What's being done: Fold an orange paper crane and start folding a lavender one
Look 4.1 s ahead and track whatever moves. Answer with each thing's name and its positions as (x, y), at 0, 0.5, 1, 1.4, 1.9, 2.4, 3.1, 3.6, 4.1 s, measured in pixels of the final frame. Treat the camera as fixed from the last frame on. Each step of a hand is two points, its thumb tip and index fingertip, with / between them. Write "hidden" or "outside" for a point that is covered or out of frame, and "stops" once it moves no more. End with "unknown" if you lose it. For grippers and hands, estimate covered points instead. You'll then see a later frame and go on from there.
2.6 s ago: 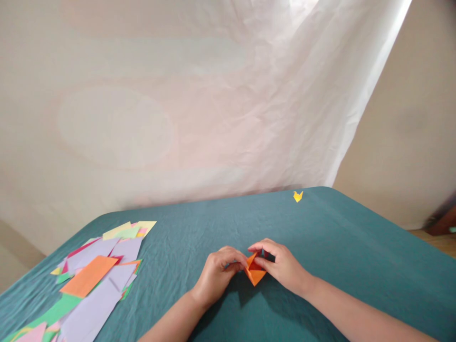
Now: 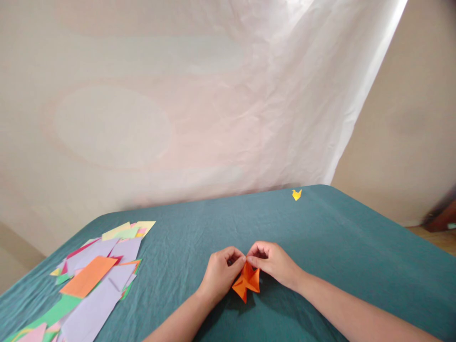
orange folded paper crane: (247, 280) (247, 280) (249, 281) (251, 281) (253, 279) (253, 278) (254, 283) (255, 280) (256, 284)
left hand: (244, 258)/(246, 266) (244, 260)/(245, 267) (245, 261)/(246, 268) (245, 261)/(247, 270) (247, 261)/(247, 271) (247, 265)/(249, 274) (246, 267)/(249, 274) (247, 274)/(249, 279) (247, 275)/(249, 282)

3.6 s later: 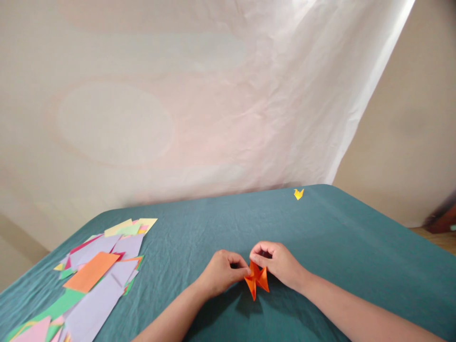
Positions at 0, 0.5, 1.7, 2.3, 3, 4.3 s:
orange folded paper crane: (256, 278) (257, 282) (257, 271) (257, 271) (253, 270) (246, 265)
left hand: (248, 272)/(250, 278) (248, 273)/(250, 280) (247, 262)/(247, 268) (248, 261)/(249, 266) (247, 263)/(250, 269) (240, 259)/(245, 259)

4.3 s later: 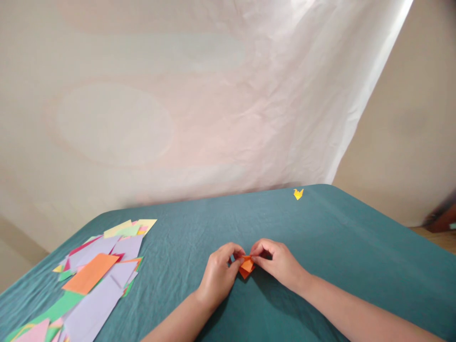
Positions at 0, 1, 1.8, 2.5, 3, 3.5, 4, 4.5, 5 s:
orange folded paper crane: (247, 266) (248, 268) (246, 263) (241, 259) (242, 254) (248, 264) (248, 261) stops
left hand: (241, 260)/(245, 259) (246, 258)/(249, 263) (241, 259)/(242, 263) (236, 251)/(240, 256) (238, 245)/(236, 251) (239, 263)/(246, 241) (238, 255)/(239, 256) (237, 253)/(240, 253) (244, 260)/(243, 255)
right hand: (252, 257)/(254, 261) (253, 259)/(252, 262) (254, 258)/(252, 262) (256, 252)/(251, 247) (252, 258)/(248, 247) (256, 253)/(250, 249) (258, 253)/(256, 254) (255, 257)/(254, 259) (253, 263)/(249, 254)

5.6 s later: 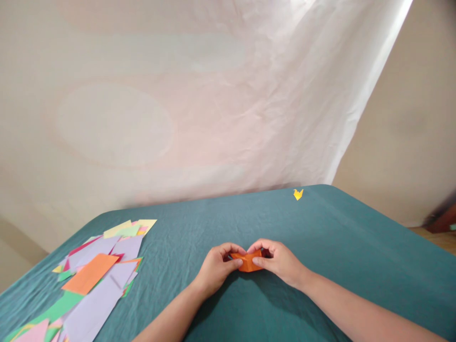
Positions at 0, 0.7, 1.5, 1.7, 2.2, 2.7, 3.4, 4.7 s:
right hand: (253, 261)/(249, 256) (255, 260)/(249, 256) (256, 259)/(248, 255) (255, 258)/(247, 255) (255, 260)/(250, 257) (255, 259)/(251, 259) (256, 259)/(256, 262) (250, 266)/(249, 271)

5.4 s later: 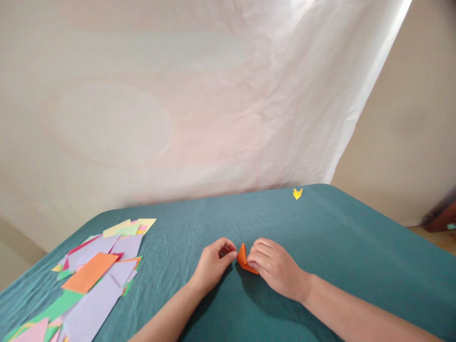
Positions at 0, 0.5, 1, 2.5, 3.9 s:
left hand: (235, 253)/(237, 253) (245, 260)/(249, 256) (241, 254)/(245, 257) (236, 249)/(234, 239) (237, 255)/(245, 255)
right hand: (251, 261)/(250, 268) (251, 259)/(246, 261) (252, 256)/(249, 257) (251, 258)/(248, 251) (255, 251)/(250, 254)

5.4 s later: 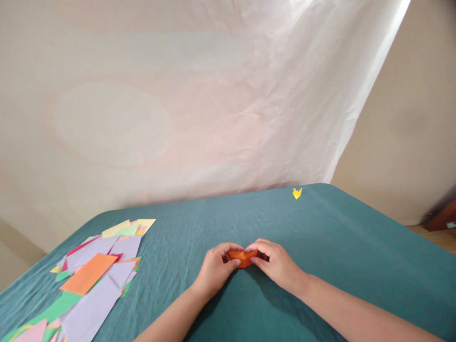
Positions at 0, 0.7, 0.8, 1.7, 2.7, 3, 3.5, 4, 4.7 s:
left hand: (238, 263)/(244, 252) (239, 261)/(244, 257) (239, 261)/(244, 258) (238, 260)/(243, 256) (240, 259)/(247, 261) (241, 259)/(246, 263) (236, 258)/(240, 259) (233, 252)/(234, 254) (244, 258)/(248, 256)
right hand: (254, 259)/(245, 254) (251, 259)/(246, 259) (252, 259)/(246, 259) (252, 258)/(246, 259) (250, 258)/(245, 261) (249, 259)/(245, 263) (249, 259)/(246, 262) (251, 255)/(250, 258) (249, 258)/(246, 254)

